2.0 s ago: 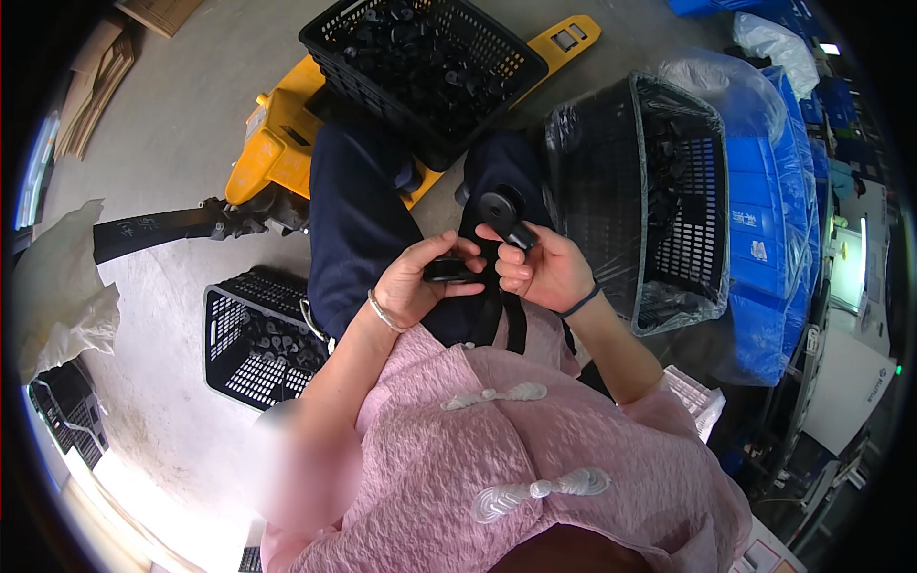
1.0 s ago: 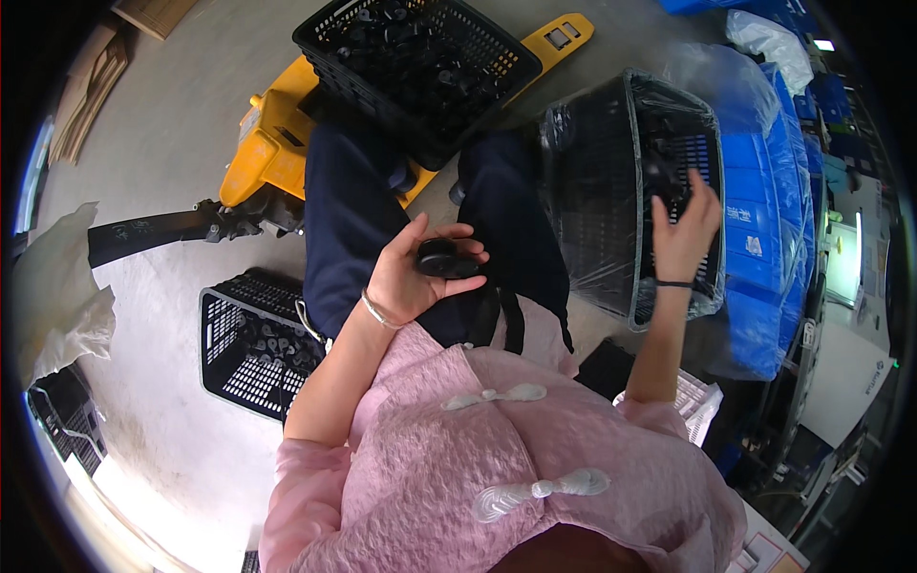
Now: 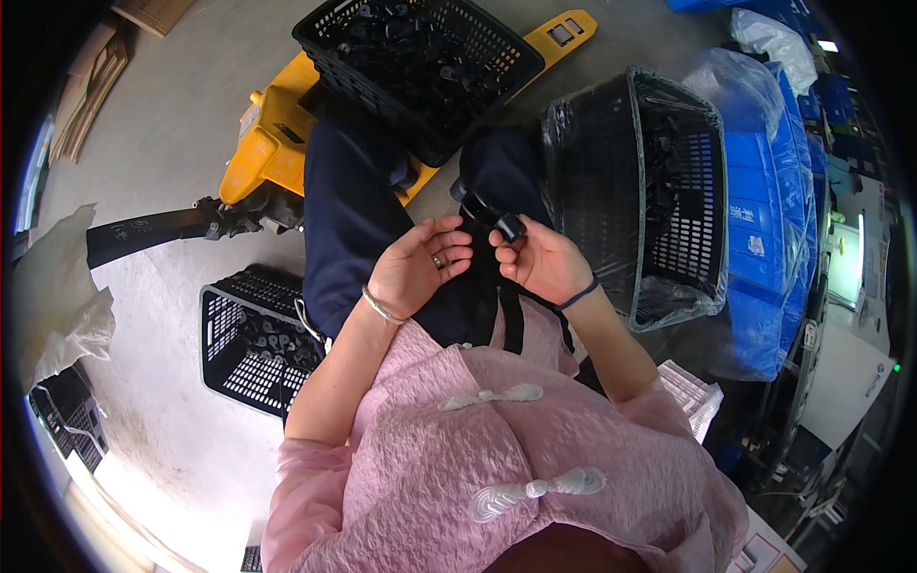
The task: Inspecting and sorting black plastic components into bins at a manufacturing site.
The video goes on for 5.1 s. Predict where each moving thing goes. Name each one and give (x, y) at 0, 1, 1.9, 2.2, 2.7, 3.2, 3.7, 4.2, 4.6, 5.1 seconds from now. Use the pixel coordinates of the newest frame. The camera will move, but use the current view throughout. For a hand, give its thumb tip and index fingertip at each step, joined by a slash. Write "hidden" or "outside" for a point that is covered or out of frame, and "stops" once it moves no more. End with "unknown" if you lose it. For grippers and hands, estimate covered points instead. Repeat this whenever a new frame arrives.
black plastic caster housing: (491, 216) (517, 219) hidden hidden hidden hidden hidden hidden hidden hidden
black plastic caster housing: hidden hidden hidden hidden hidden hidden hidden (428, 105) (481, 68) (450, 260)
left hand: (426, 218)/(458, 221) (428, 222)/(458, 225) (459, 203)/(474, 221) (517, 190)/(506, 220) (517, 216)/(514, 219) (511, 210)/(508, 212) (497, 216)/(495, 223) (505, 211)/(496, 213) (445, 105)/(475, 128) (426, 217)/(484, 232)
right hand: (526, 216)/(506, 227) (551, 211)/(521, 218) (661, 170)/(680, 144) (460, 122)/(466, 93) (414, 136)/(414, 111) (406, 146)/(408, 130) (399, 148)/(397, 134) (424, 106)/(428, 103) (482, 112)/(471, 73) (469, 326)/(411, 322)

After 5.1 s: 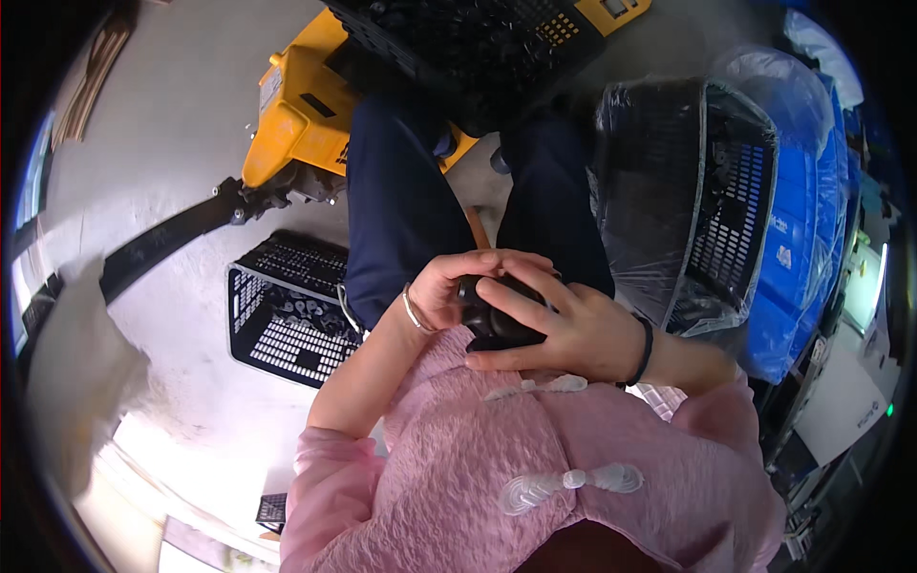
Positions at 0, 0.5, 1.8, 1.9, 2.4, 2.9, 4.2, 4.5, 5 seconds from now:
black plastic caster housing: (513, 298) (578, 290) (594, 263) (593, 251) (603, 230) (632, 263) (577, 318) (576, 312) (603, 205)
black plastic caster housing: hidden (530, 327) (547, 347) (549, 345) (550, 342) (550, 343) hidden hidden hidden
left hand: (492, 252)/(546, 264) (517, 299)/(552, 294) (527, 357)/(552, 337) (531, 350)/(553, 333) (532, 343)/(554, 330) (532, 342)/(553, 332) (564, 345)/(564, 328) (570, 343)/(568, 326) (584, 353)/(588, 334)
right hand: (524, 360)/(474, 366) (636, 244)/(568, 217) (612, 283)/(572, 260) (613, 270)/(567, 251) (614, 251)/(577, 216) (643, 284)/(585, 227) (571, 320)/(581, 292) (614, 281)/(576, 281) (638, 189)/(607, 173)

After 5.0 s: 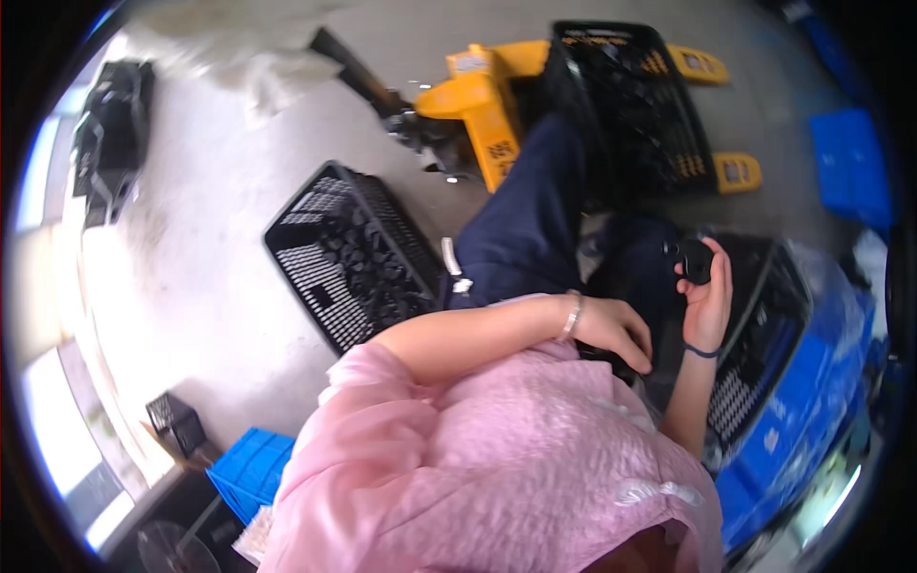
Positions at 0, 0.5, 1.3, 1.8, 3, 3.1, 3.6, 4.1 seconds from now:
black plastic caster housing: hidden hidden (615, 330) (624, 300) (670, 285) (671, 289) (663, 296) (660, 284)
left hand: (642, 370)/(642, 363) (634, 317)/(647, 325) (626, 312)/(630, 315) (620, 316)/(627, 311) (620, 324)/(626, 331) (618, 325)/(624, 330) (616, 322)/(623, 329) (617, 306)/(622, 325)
right hand: (722, 254)/(703, 238) (658, 243)/(653, 201) (625, 356)/(627, 328) (651, 312)/(670, 283) (676, 299)/(649, 279) (676, 301)/(650, 281) (683, 308)/(664, 288) (677, 296)/(659, 282)

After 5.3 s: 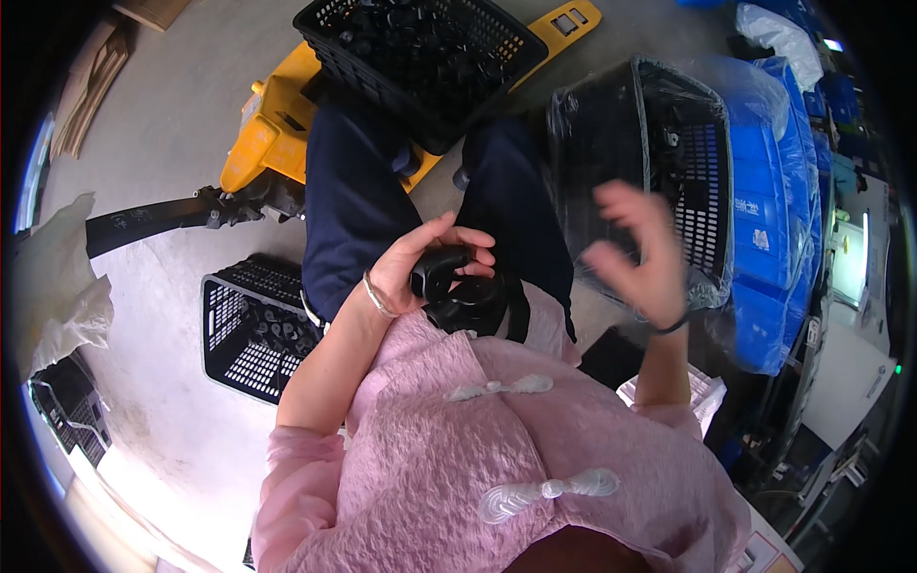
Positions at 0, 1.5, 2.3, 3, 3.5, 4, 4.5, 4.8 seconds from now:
black plastic caster housing: (470, 302) (476, 230) (479, 228) (471, 204) (465, 199) (464, 190) (459, 199) (461, 205)
left hand: (449, 210)/(489, 239) (450, 218)/(471, 228) (448, 214)/(471, 225) (451, 211)/(468, 219) (449, 212)/(470, 218) (445, 212)/(470, 224) stops
right hand: (597, 246)/(603, 196) (522, 251)/(510, 239) (507, 244)/(498, 210) (474, 214)/(483, 173) (468, 182)/(478, 152) (513, 138)/(485, 142) (478, 218)/(477, 145) (479, 148)/(460, 156)

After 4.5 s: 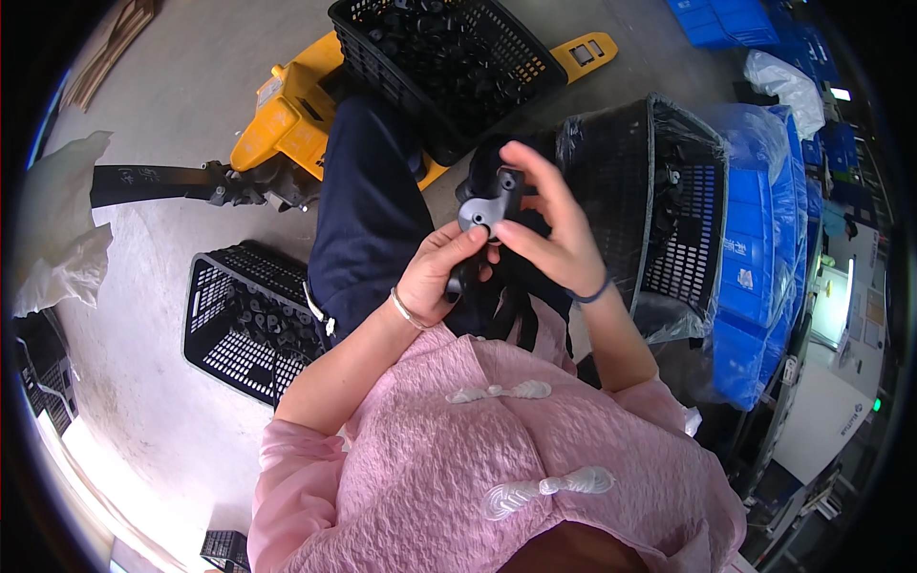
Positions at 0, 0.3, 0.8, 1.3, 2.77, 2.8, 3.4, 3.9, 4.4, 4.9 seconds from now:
black plastic caster housing: (489, 206) (488, 212) (490, 190) (543, 175) hidden hidden hidden hidden hidden hidden
black plastic caster housing: (463, 276) (463, 281) (458, 271) (455, 267) (494, 216) (494, 215) (488, 217) (543, 193) (628, 192) hidden
left hand: (475, 225)/(494, 232) (476, 226)/(489, 235) (443, 201)/(493, 242) (440, 201)/(485, 235) (481, 237)/(480, 186) (478, 237)/(478, 186) (482, 243)/(475, 183) (435, 209)/(457, 206) (464, 216)/(471, 210) (478, 167)/(476, 170)
right hand: (507, 226)/(516, 158) (513, 161)/(490, 166) (512, 211)/(506, 183) (565, 175)/(512, 177) (514, 231)/(522, 203) (514, 231)/(522, 203) (531, 243)/(537, 193) (577, 196)/(541, 199) (653, 207)/(624, 194) (532, 122)/(530, 112)

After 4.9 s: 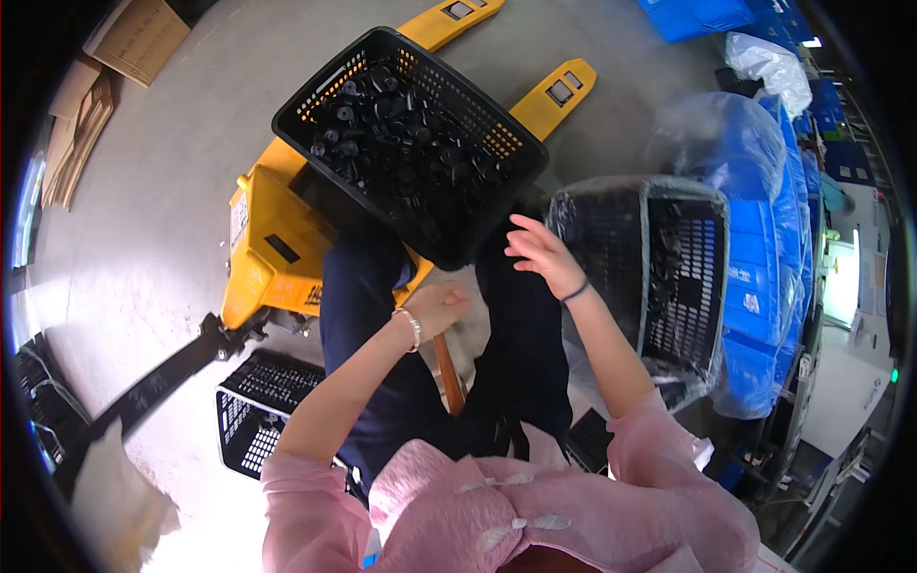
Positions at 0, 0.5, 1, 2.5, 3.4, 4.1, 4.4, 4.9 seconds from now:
black plastic caster housing: hidden (489, 165) (492, 150) (495, 136) (501, 122) (500, 129) (546, 133) hidden
left hand: (464, 304)/(463, 300) (509, 251)/(502, 240) (461, 156)/(464, 151) (471, 129)/(481, 128) (492, 131)/(486, 108) (449, 125)/(462, 125) (458, 143)/(461, 140) (466, 165)/(473, 165)
right hand: (515, 242)/(512, 219) (497, 181)/(492, 177) (498, 160)/(482, 154) (508, 147)/(507, 140) (506, 151)/(516, 134) (497, 155)/(510, 138) (561, 151)/(562, 143) (668, 220)/(658, 201)

